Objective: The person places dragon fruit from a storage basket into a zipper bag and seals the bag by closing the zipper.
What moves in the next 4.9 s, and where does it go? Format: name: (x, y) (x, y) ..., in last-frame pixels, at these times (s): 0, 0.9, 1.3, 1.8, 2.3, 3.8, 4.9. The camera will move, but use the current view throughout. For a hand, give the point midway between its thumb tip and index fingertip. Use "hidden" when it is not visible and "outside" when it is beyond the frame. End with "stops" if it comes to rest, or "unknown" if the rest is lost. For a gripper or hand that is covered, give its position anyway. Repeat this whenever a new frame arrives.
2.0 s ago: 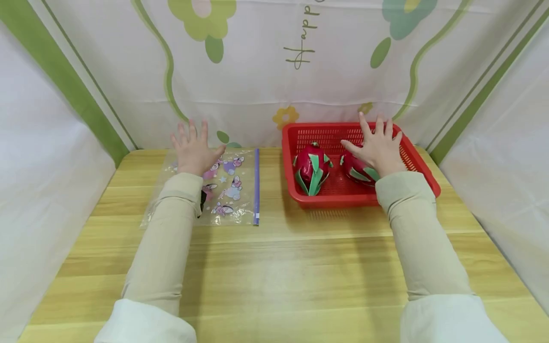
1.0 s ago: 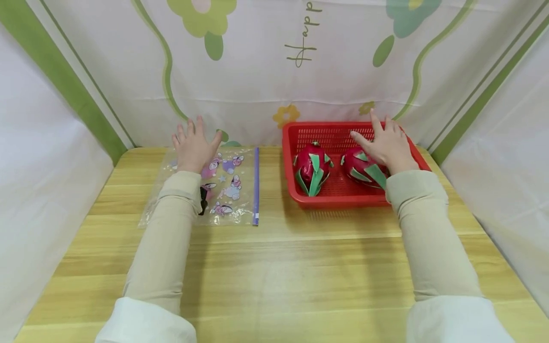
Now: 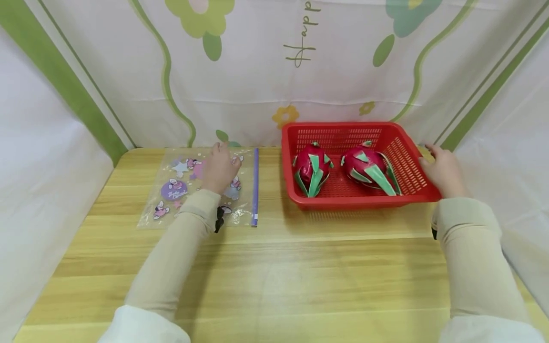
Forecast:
left hand: (231, 151) (246, 172) (251, 182) (255, 189) (254, 185) (238, 181) (233, 172)
right hand: (426, 147) (422, 157) stops

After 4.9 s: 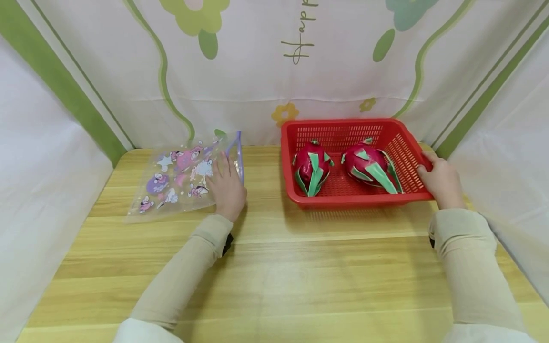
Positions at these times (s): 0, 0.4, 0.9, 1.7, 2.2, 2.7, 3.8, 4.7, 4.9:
right hand: (426, 155) (426, 155) (426, 157) (418, 153) (377, 160) (374, 163) (371, 159) stops

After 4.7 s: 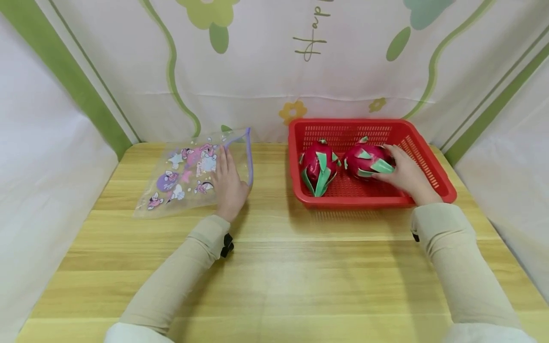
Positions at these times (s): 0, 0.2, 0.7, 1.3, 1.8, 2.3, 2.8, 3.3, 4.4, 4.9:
dragon fruit: (368, 161) (368, 161) (369, 161) (370, 162) (369, 162) (370, 162) (375, 154) (376, 144) (342, 128) (326, 128)
right hand: (380, 161) (380, 161) (380, 161) (380, 161) (380, 159) (380, 159) (387, 155) (389, 144) (358, 132) (342, 132)

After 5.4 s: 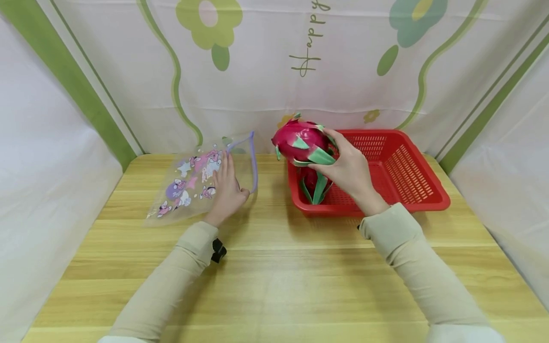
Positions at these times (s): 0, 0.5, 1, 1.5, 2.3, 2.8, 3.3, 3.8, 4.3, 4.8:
clear printed zipper bag: (203, 179) (206, 177) (208, 177) (215, 180) stops
dragon fruit: (303, 143) (281, 149) (271, 154) (269, 161) (262, 170) (259, 173) (259, 175) (257, 178) stops
left hand: (235, 173) (236, 169) (240, 168) (246, 162) (244, 163) (242, 165) (244, 165) (242, 163) stops
right hand: (317, 147) (294, 152) (284, 157) (280, 162) (268, 170) (264, 173) (263, 173) (263, 175) (263, 179) (267, 179)

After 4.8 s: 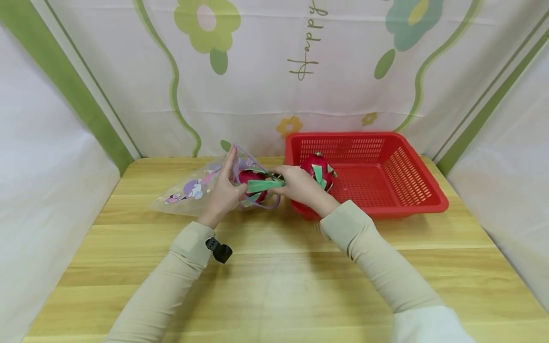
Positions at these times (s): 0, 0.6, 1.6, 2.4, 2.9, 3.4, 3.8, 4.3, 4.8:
dragon fruit: (254, 184) (250, 184) (247, 181) stops
right hand: (266, 182) (266, 178) (266, 178) (263, 179) (291, 160) (307, 170) (307, 173) (308, 173) (311, 178)

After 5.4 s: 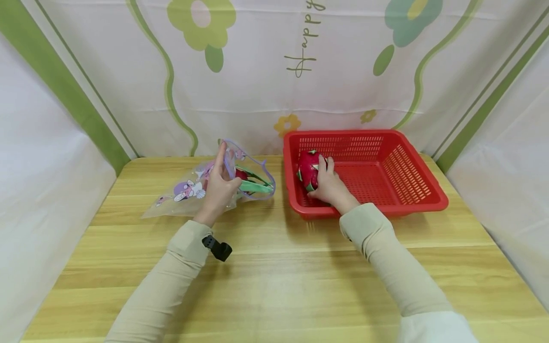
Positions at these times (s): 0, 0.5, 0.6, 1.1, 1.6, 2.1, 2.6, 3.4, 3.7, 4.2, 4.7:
dragon fruit: (311, 171) (312, 169) (311, 169) (311, 166) (311, 165) (311, 165) (312, 164) (315, 165) (315, 166) (320, 159) (321, 144)
right hand: (315, 175) (314, 174) (314, 172) (314, 168) (312, 168) (312, 169) (316, 167) (319, 164) (320, 163) (328, 155) (333, 140)

